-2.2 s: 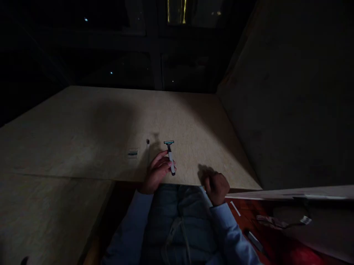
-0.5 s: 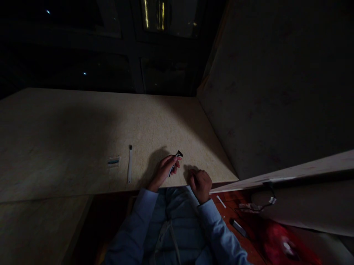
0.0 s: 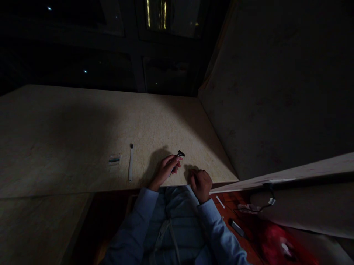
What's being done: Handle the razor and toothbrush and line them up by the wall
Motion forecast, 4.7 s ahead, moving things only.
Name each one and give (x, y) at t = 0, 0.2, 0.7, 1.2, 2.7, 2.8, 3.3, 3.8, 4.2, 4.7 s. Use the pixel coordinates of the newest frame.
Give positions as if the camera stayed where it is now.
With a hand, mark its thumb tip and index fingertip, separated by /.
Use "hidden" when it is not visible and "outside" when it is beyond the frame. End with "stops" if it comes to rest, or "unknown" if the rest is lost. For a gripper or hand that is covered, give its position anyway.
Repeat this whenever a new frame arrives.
grey and black razor handle: (175, 164) (176, 164) (176, 164) (176, 164) (172, 169) (172, 170) (171, 169) (169, 170) (168, 166) (169, 164)
black razor blade cartridge: (181, 154) (182, 154) (181, 154) (181, 154) (179, 158) (179, 158) (178, 158) (178, 161) (182, 161) (190, 159)
left hand: (180, 158)/(182, 160) (180, 158)/(182, 160) (180, 158)/(182, 161) (180, 159)/(182, 161) (176, 159)/(179, 163) (176, 159)/(178, 164) (174, 159)/(176, 168) (173, 161)/(175, 171) (170, 156)/(172, 164) (171, 156)/(176, 161)
right hand: (192, 174)/(190, 172) (192, 174)/(190, 172) (192, 174)/(190, 172) (192, 174)/(190, 172) (179, 161)/(177, 153) (180, 163)/(179, 153) (180, 164)/(178, 155) (180, 165)/(176, 157) (185, 166)/(181, 156) (190, 164)/(190, 156)

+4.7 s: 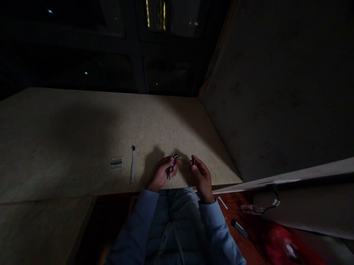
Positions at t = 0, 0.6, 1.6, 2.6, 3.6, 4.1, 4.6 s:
grey and black razor handle: (172, 166) (178, 170) (181, 170) (182, 169) (212, 162) stops
black razor blade cartridge: (193, 160) (197, 161) (222, 158) stops
left hand: (174, 158)/(179, 162) (182, 164)/(185, 165) (185, 163)/(185, 165) (184, 161)/(182, 161) (213, 154)/(211, 150) (213, 153)/(210, 152) (170, 160)/(172, 158)
right hand: (193, 166)/(193, 157) (194, 167)/(196, 158) (226, 164)/(218, 156) (219, 169)/(213, 163) (216, 173)/(216, 167) (217, 174)/(215, 169) (218, 175)/(218, 169)

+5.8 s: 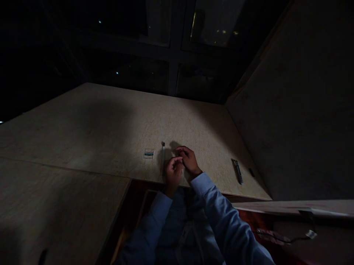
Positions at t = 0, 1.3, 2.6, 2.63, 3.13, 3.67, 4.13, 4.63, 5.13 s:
black razor blade cartridge: (252, 173) (252, 173) (252, 173) (252, 173) (251, 172) (250, 170) (238, 171) (224, 167) (224, 167)
white toothbrush: (163, 157) (163, 157) (163, 157) (163, 157) (163, 157) (163, 157) (163, 157) (165, 154) (202, 174)
left hand: (181, 161)/(182, 159) (153, 157)/(147, 148) (155, 156)/(149, 148) (155, 156)/(149, 148) (154, 156)/(149, 149) (154, 156)/(150, 148) (159, 156)/(157, 153) (169, 156)/(165, 151) (204, 176)/(201, 168)
right hand: (180, 151)/(176, 150) (178, 152)/(174, 151) (256, 170)/(253, 165) (256, 171)/(253, 166) (255, 181)/(246, 168) (251, 172)/(243, 167) (237, 173)/(236, 166) (228, 170)/(223, 165) (228, 170)/(222, 166)

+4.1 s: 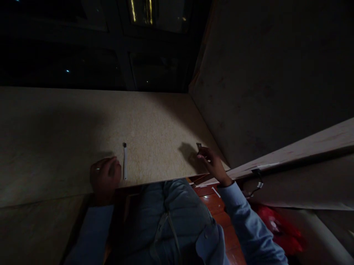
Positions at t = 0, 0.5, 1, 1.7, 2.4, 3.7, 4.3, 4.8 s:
black razor blade cartridge: (200, 154) (186, 154) (185, 154) (181, 151) (180, 152) (180, 150) (179, 149) (175, 154)
white toothbrush: (125, 162) (127, 156) (166, 166) (171, 166) (170, 165) hidden (171, 163) (166, 163)
left hand: (118, 161)/(116, 157) (131, 158)/(128, 153) (167, 168)/(166, 160) (174, 156)/(177, 163) (173, 156)/(176, 165) unknown
right hand: (199, 156)/(199, 149) (189, 156)/(185, 152) (189, 155)/(185, 153) (184, 151)/(180, 149) (182, 154)/(178, 150) (183, 152)/(180, 149) (180, 151)/(182, 150) (177, 155)/(177, 154)

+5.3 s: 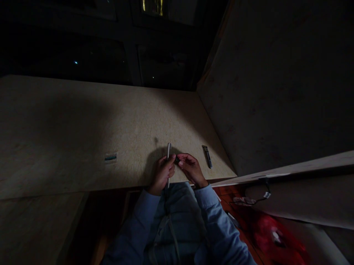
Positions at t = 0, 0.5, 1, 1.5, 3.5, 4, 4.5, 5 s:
black razor blade cartridge: (177, 160) (179, 161) (180, 161) (185, 159) (188, 157) (184, 157) (187, 157) (187, 155)
white toothbrush: (168, 165) (169, 165) (171, 165) (174, 169) (178, 168) stops
left hand: (177, 155)/(171, 161) (179, 157)/(175, 162) (177, 157)/(176, 163) (177, 159)/(180, 171) (180, 160)/(182, 172) unknown
right hand: (179, 163)/(179, 156) (178, 166)/(178, 157) (182, 165)/(181, 156) (188, 162)/(183, 154) (188, 160)/(185, 152) (188, 161)/(183, 152) (189, 159)/(185, 151) (191, 157)/(186, 150)

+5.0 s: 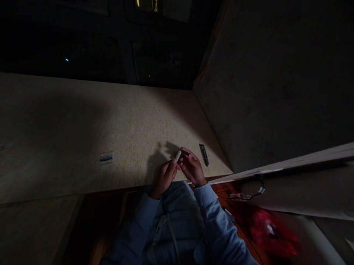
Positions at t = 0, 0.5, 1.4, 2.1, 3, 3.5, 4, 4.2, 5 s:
black razor blade cartridge: (185, 154) (185, 158) (217, 152) stops
white toothbrush: (174, 166) (171, 167) (166, 169) (184, 172) (195, 164) (214, 156) stops
right hand: (188, 156)/(183, 149) (188, 160)/(184, 153) (219, 156)/(211, 150) (187, 177)/(183, 170) (194, 172)/(191, 171) (212, 160)/(211, 161) (215, 157)/(213, 156) (208, 162)/(204, 160) (182, 166)/(180, 165)

